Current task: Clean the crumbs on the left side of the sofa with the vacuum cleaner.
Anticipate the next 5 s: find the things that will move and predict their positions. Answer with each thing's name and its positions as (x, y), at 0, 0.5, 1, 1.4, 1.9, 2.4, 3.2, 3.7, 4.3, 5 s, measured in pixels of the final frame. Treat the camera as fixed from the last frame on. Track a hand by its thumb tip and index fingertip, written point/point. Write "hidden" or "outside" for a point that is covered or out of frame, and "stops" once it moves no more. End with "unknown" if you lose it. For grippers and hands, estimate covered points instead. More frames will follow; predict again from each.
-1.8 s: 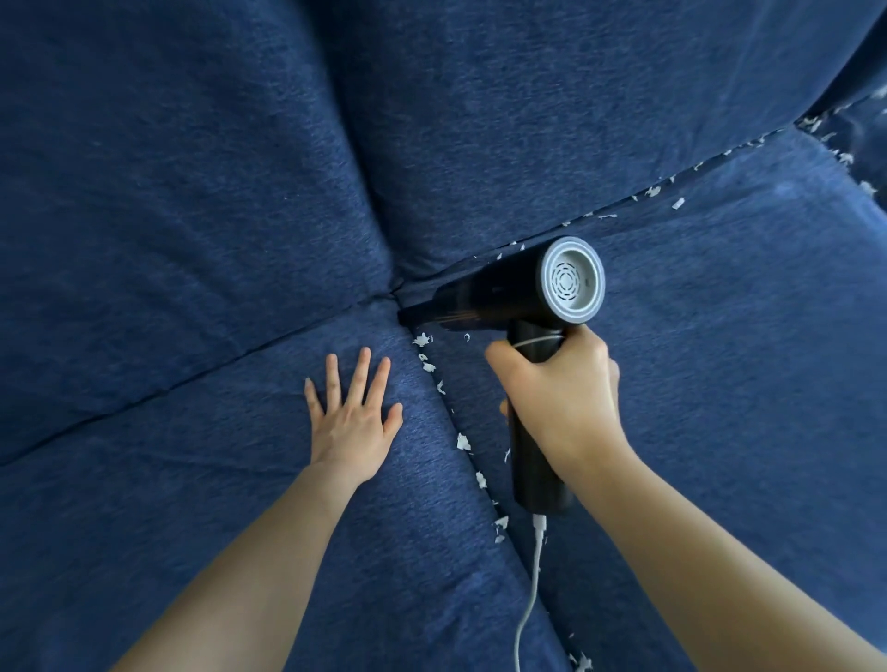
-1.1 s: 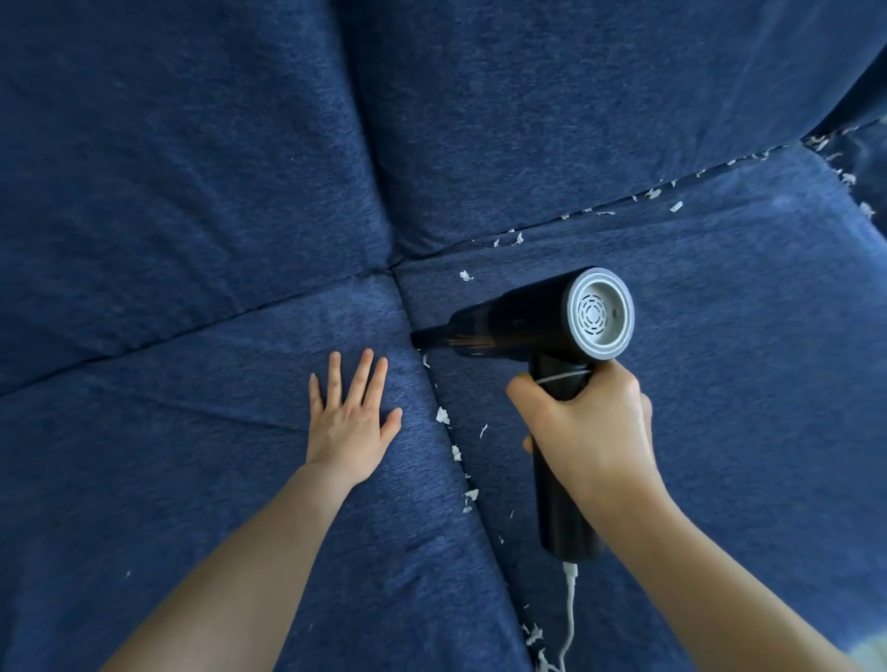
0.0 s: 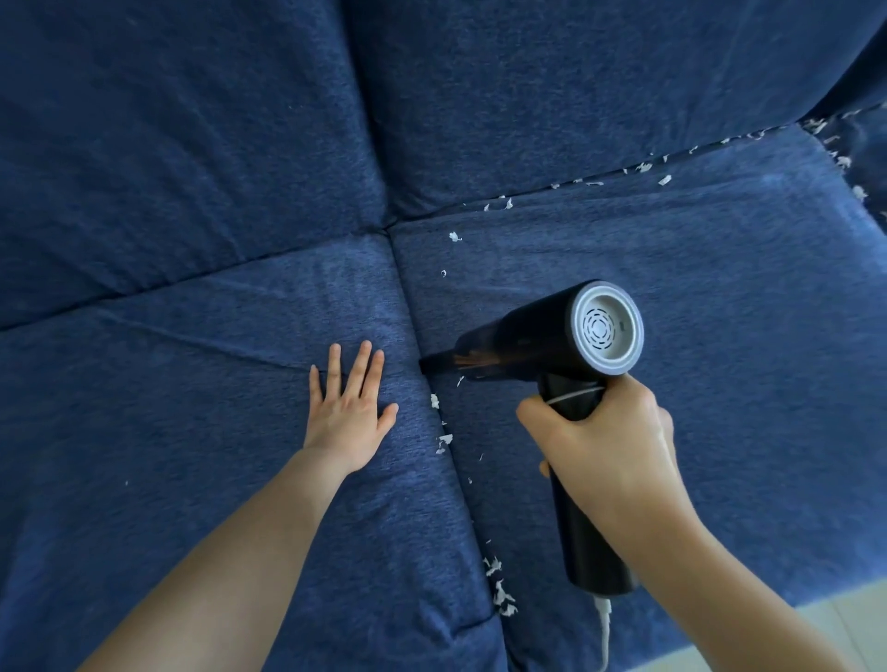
black handheld vacuum cleaner: (554, 349) (555, 399) (571, 437) (572, 460) (620, 438) (601, 486) (667, 595) (724, 604) (683, 668) outside
left hand: (396, 400)/(374, 348) (394, 415)/(378, 362) (398, 433)/(381, 380) (402, 445)/(384, 390) (404, 449)/(383, 395) (406, 453)/(386, 399) (426, 516)/(407, 458) (426, 517)/(406, 460) (440, 545)/(419, 486) (440, 563)/(424, 503)
right hand: (528, 402)/(553, 412) (529, 448)/(562, 461) (547, 493)/(581, 503) (549, 512)/(591, 522) (590, 496)/(611, 507) (573, 541)/(606, 553) (640, 659)/(675, 662) (693, 671)/outside outside outside

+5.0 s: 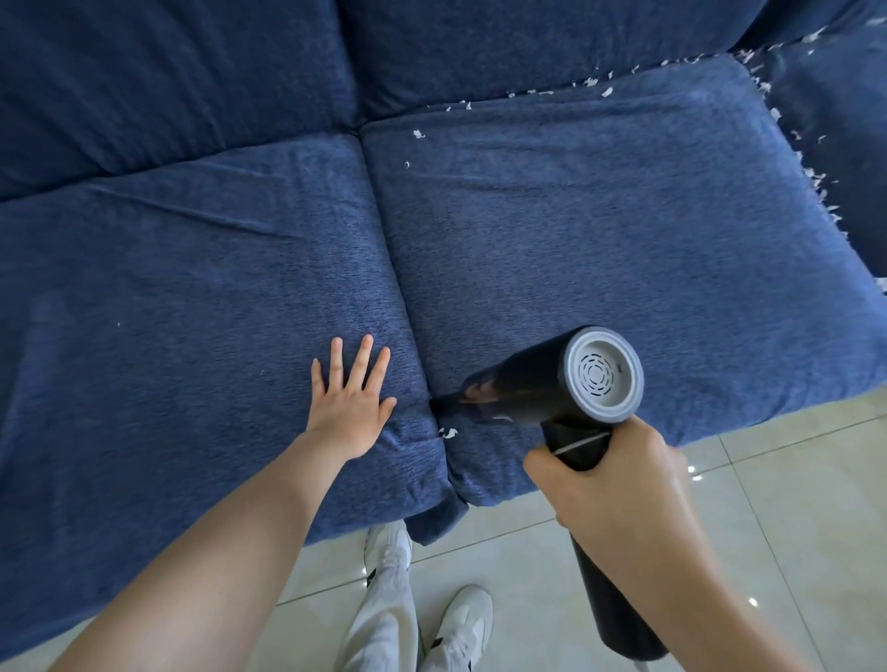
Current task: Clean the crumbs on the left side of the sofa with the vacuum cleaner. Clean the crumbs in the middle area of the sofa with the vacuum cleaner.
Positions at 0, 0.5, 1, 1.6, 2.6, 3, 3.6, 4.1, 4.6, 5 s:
black handheld vacuum cleaner: (552, 395) (554, 407) (561, 401) (565, 121) outside (543, 2) (599, 1) (619, 2) outside outside
left hand: (393, 392)/(381, 345) (394, 393)/(382, 346) (399, 400)/(385, 352) (408, 279)/(393, 247) (459, 199)/(438, 165) (488, 163)/(471, 115) (501, 162)/(477, 131) (502, 170)/(476, 141) (525, 132)/(504, 93) (529, 148)/(506, 118)
right hand: (538, 447)/(566, 456) (544, 461)/(575, 465) (561, 452)/(588, 452) (541, 170)/(557, 183) (528, 29)/(540, 43) (521, 34)/(532, 51) (574, 35)/(583, 50) (596, 38)/(606, 52) (642, 30)/(648, 49) (662, 30)/(663, 46)

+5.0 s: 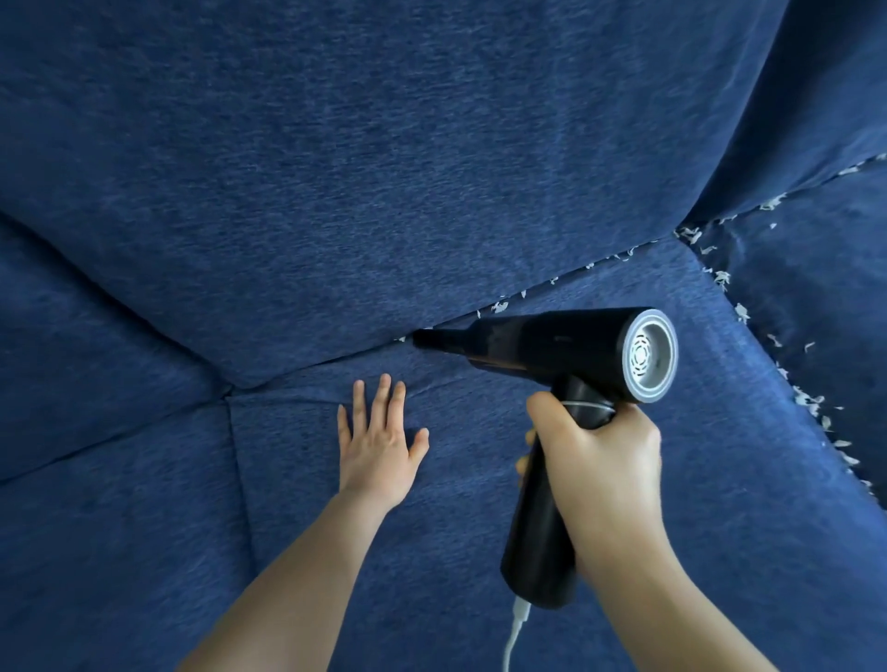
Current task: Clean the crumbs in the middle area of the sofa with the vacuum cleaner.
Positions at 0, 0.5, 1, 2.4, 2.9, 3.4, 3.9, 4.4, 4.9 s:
black handheld vacuum cleaner: (574, 358) (558, 361) (567, 370) (620, 341) (684, 360) (770, 347) (814, 327) (741, 285) (748, 296)
left hand: (424, 424)/(394, 378) (424, 430)/(396, 385) (424, 429)/(395, 385) (436, 420)/(433, 371) (442, 405)/(435, 373) (471, 386)/(457, 342) (531, 386)/(485, 347) (522, 385)/(482, 347) (532, 384)/(486, 349)
right hand: (530, 406)/(536, 428) (511, 381)/(519, 397) (517, 399)/(522, 413) (568, 370)/(570, 385) (627, 398)/(630, 418) (712, 399)/(719, 423) (762, 383)/(773, 411) (706, 327)/(711, 342) (711, 337)/(717, 358)

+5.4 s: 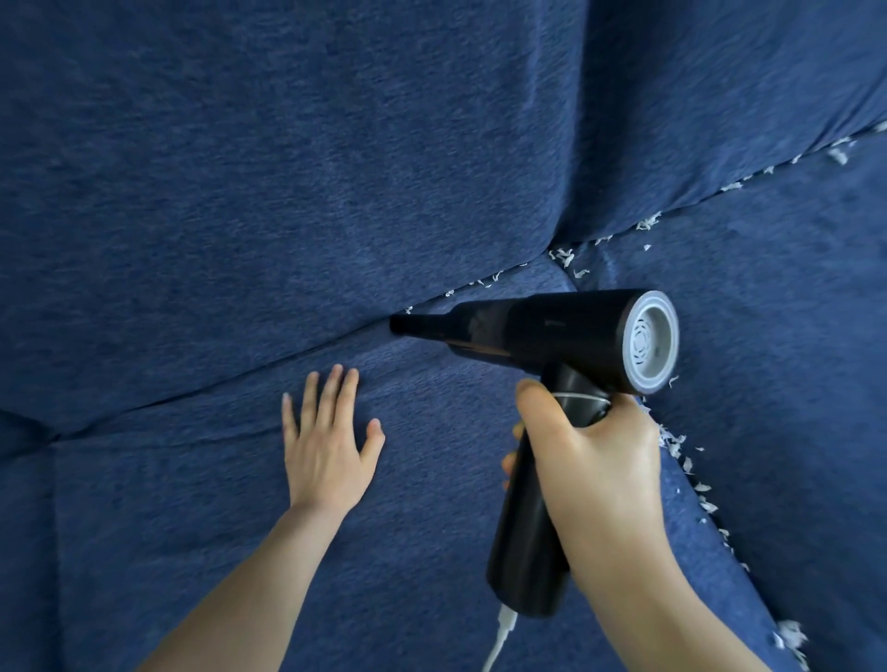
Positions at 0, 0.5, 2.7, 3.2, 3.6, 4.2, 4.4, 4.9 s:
black handheld vacuum cleaner: (568, 344) (607, 328) (714, 322) (742, 313) (785, 302) (805, 298) (790, 283) (821, 244)
left hand: (374, 418)/(349, 376) (429, 374)/(402, 348) (486, 364)/(455, 338) (476, 364)/(453, 335) (541, 332)/(505, 296) (542, 338)/(504, 306) (533, 341)/(504, 306) (567, 333)/(539, 293)
right hand: (519, 385)/(526, 420) (548, 368)/(554, 405) (664, 343)/(658, 363) (686, 344)/(698, 361) (725, 332)/(737, 353) (749, 328)/(753, 345) (743, 312)/(742, 330) (783, 280)/(781, 305)

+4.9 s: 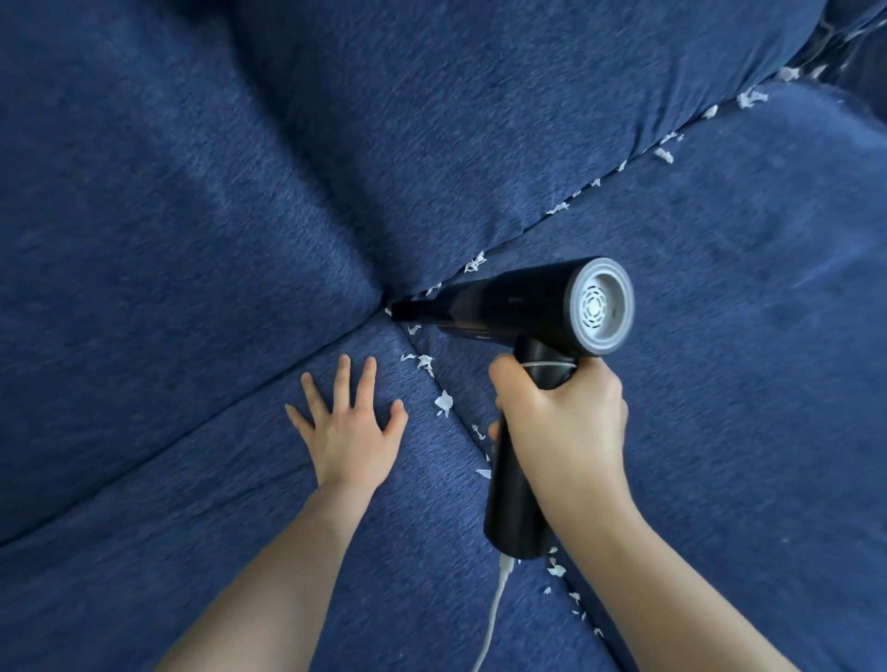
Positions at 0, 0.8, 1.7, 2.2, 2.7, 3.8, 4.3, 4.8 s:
black handheld vacuum cleaner: (535, 319) (567, 353) (633, 506) (688, 522) (859, 558) outside outside outside
left hand: (397, 401)/(368, 360) (410, 424)/(387, 378) (425, 466)/(398, 419) (445, 489)/(407, 436) (471, 515)/(428, 461) (492, 549)/(450, 490) (504, 571)/(464, 514) (522, 601)/(480, 538)
right hand: (499, 367)/(512, 389) (531, 409)/(545, 430) (591, 587)/(605, 602) (655, 608)/(680, 622) (803, 638)/(823, 661) outside outside outside

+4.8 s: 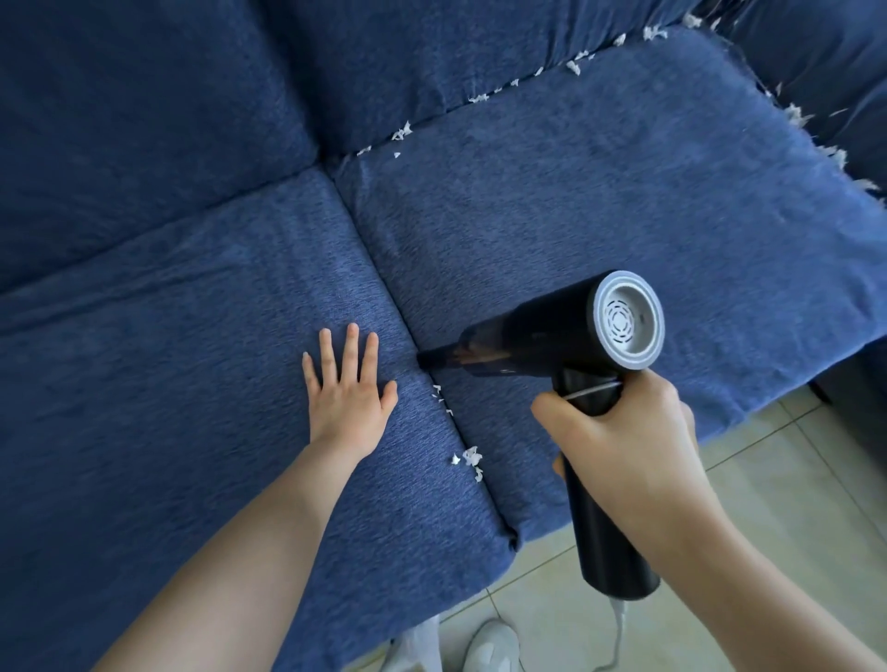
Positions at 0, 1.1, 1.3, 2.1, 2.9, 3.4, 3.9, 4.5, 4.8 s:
black handheld vacuum cleaner: (571, 344) (560, 405) (589, 418) (618, 454) (658, 515) (658, 540) (696, 497) (601, 195) (531, 57)
left hand: (392, 377)/(367, 329) (405, 407)/(381, 356) (405, 409)/(381, 358) (422, 429)/(390, 375) (435, 446)/(401, 387) (436, 446)/(402, 388) (428, 444)/(402, 389) (394, 307)/(379, 271) (407, 227)/(387, 191)
right hand: (548, 404)/(577, 416) (538, 454)/(577, 462) (561, 472)/(605, 484) (592, 522)/(628, 530) (635, 592)/(679, 606) (644, 614)/(689, 625) (676, 577)/(724, 582) (578, 248)/(587, 266) (507, 103)/(520, 127)

